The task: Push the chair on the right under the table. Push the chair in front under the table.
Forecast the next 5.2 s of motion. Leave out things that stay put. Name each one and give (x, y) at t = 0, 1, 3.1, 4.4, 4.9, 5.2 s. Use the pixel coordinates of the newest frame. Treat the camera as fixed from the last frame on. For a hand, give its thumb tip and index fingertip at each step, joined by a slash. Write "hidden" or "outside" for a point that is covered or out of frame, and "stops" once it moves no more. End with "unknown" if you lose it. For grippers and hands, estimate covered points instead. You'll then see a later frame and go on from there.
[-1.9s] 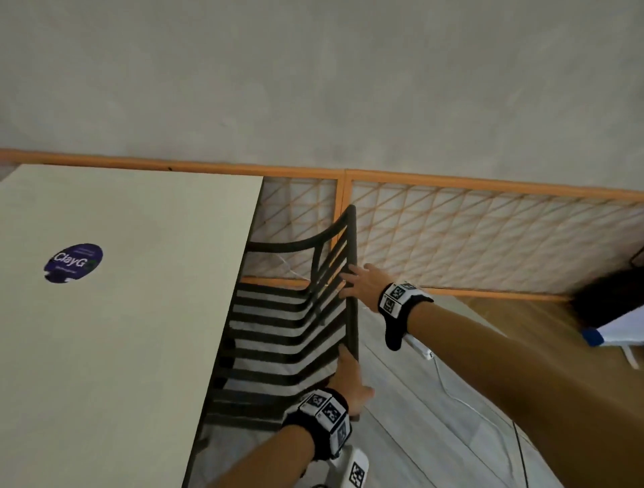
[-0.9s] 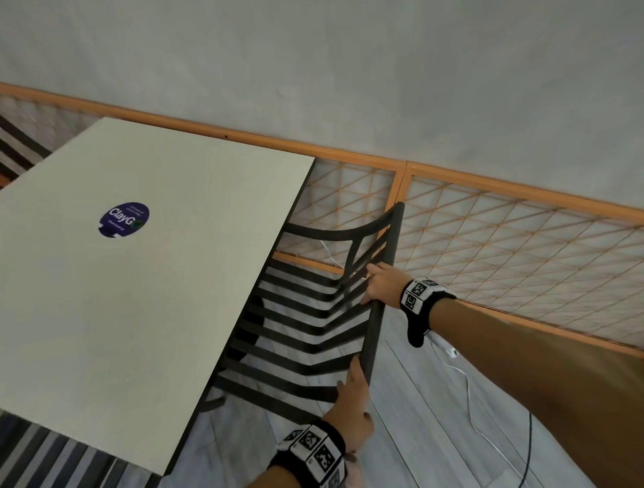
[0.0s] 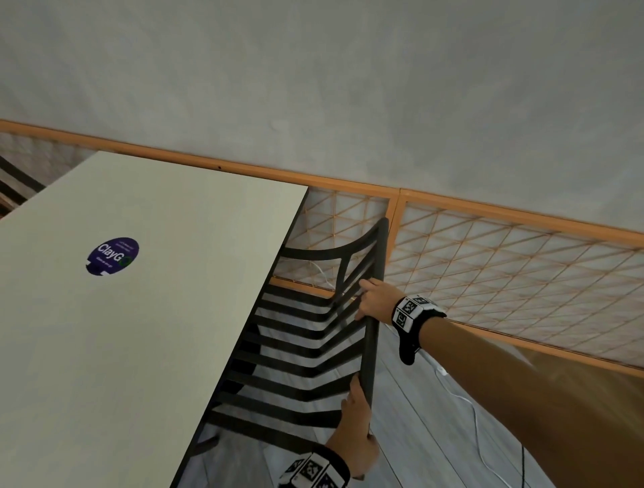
left hand: (375, 431)/(358, 366) outside unknown
right hand: (366, 310)/(356, 309) (280, 416)/(260, 413) unknown

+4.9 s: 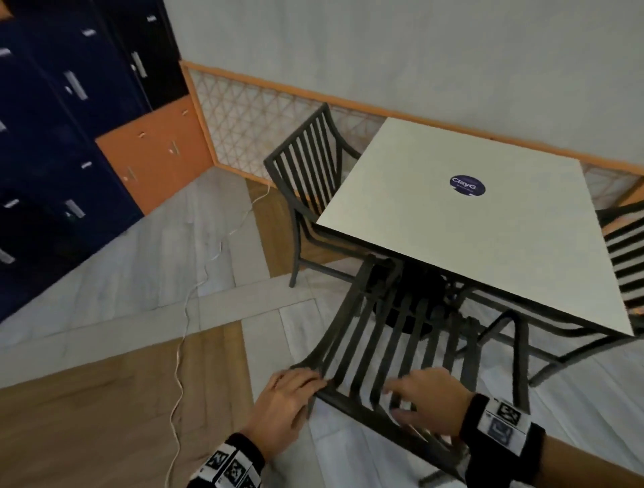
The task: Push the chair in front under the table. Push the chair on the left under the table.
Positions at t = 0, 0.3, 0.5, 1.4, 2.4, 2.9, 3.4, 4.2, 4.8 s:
dark slatted armchair: (397, 357) (386, 371) stops
dark slatted armchair: (317, 186) (317, 186) (317, 186) hidden (306, 140) (314, 141) (315, 140) (313, 157) (314, 160)

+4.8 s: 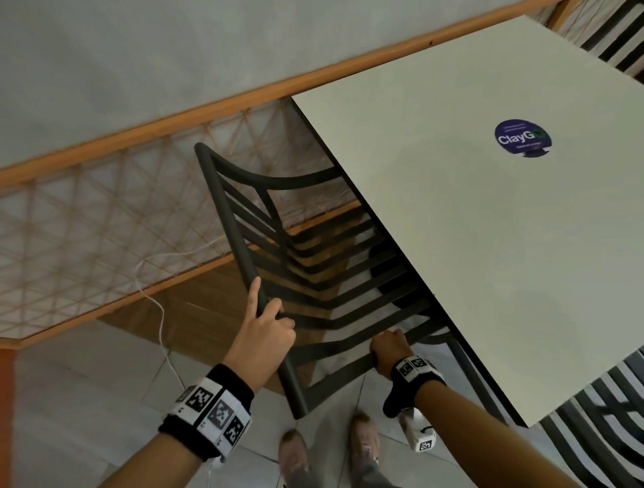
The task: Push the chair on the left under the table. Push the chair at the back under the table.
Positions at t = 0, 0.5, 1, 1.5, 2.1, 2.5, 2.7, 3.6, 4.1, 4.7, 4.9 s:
dark slatted armchair: (604, 428) (604, 428) (604, 428) (604, 428) (604, 428) (617, 425) (621, 429) outside outside stops
dark slatted armchair: (307, 277) (311, 279) (326, 289) (326, 289) (326, 289) (326, 289) (326, 289) (326, 289) (326, 289) (326, 289) hidden
left hand: (279, 352)/(281, 345) (274, 346)/(287, 334) (303, 441)/(330, 400) outside outside/(632, 436) (617, 453)/(556, 445) (623, 462)/(570, 436) (621, 475)/(577, 441) outside outside outside
right hand: (372, 352)/(373, 354) (369, 354)/(367, 339) (443, 453)/(431, 400) outside outside outside outside outside outside outside outside

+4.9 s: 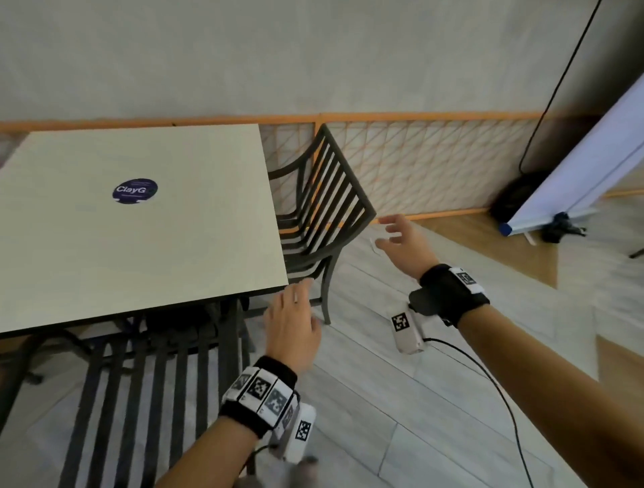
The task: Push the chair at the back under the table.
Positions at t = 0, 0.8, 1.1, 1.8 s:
left hand: (315, 316)/(311, 278) (332, 255)/(329, 237) (341, 252)/(334, 244) (341, 253)/(334, 248)
right hand: (376, 238)/(380, 222) (356, 197)/(357, 175) (358, 198)/(359, 171) (360, 197)/(362, 171)

